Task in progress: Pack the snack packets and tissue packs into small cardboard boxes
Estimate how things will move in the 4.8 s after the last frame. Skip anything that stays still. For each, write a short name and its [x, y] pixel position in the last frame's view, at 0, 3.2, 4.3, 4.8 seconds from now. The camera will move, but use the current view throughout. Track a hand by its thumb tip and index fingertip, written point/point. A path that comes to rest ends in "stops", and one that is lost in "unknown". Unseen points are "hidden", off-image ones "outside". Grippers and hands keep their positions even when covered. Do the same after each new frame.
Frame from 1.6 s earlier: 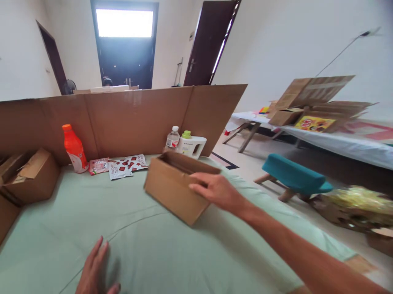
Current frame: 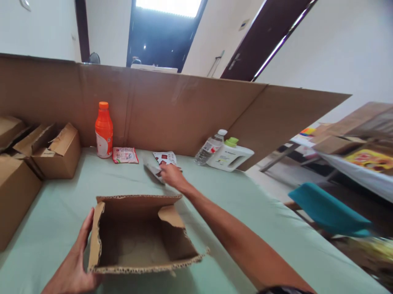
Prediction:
small cardboard box: [140, 235] [140, 253] hidden [143, 253]
white patterned snack packet: [154, 173] [164, 260] stops
white patterned snack packet: [166, 158] [166, 158] [168, 157] [230, 187]
pink snack packet: [125, 155] [147, 230] [138, 240] [138, 240]
left hand: [102, 268]/[89, 209] [122, 292]/[138, 282] unknown
right hand: [154, 168]/[155, 168] [175, 211]/[168, 218] [166, 165]/[168, 161] [269, 190]/[257, 193]

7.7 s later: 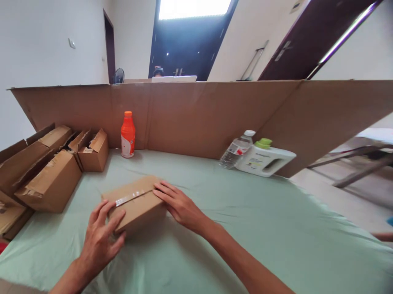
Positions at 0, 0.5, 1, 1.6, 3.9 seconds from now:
small cardboard box: [135, 206] [75, 181] [77, 186] [77, 186] [74, 197]
left hand: [119, 227]/[125, 213] [77, 194]/[72, 185] [119, 249]/[118, 232] [121, 274]/[117, 249] [75, 217]/[64, 208]
right hand: [166, 200]/[150, 192] [112, 212]/[105, 197] [127, 232]/[122, 218] outside/[137, 276] [130, 195]/[122, 194]

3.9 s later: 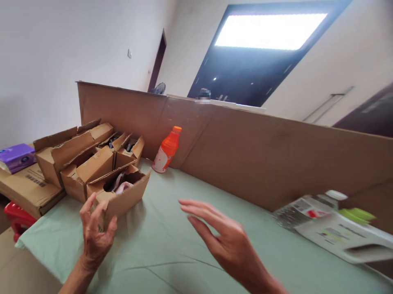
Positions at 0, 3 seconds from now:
right hand: [190, 216]/[176, 210] [150, 200]/[145, 202]

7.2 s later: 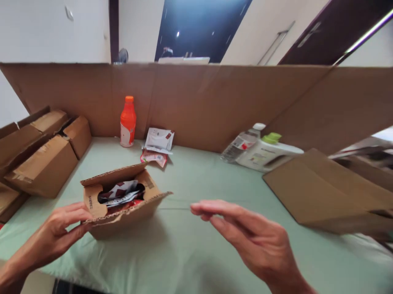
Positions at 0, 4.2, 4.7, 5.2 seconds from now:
small cardboard box: [122, 204] hidden hidden [338, 265]
taped cardboard box: [44, 167] [44, 167] [42, 170] [85, 210]
left hand: [92, 221]/[91, 232] [128, 210]/[120, 191] [31, 171]/[16, 160] [71, 217]/[78, 214]

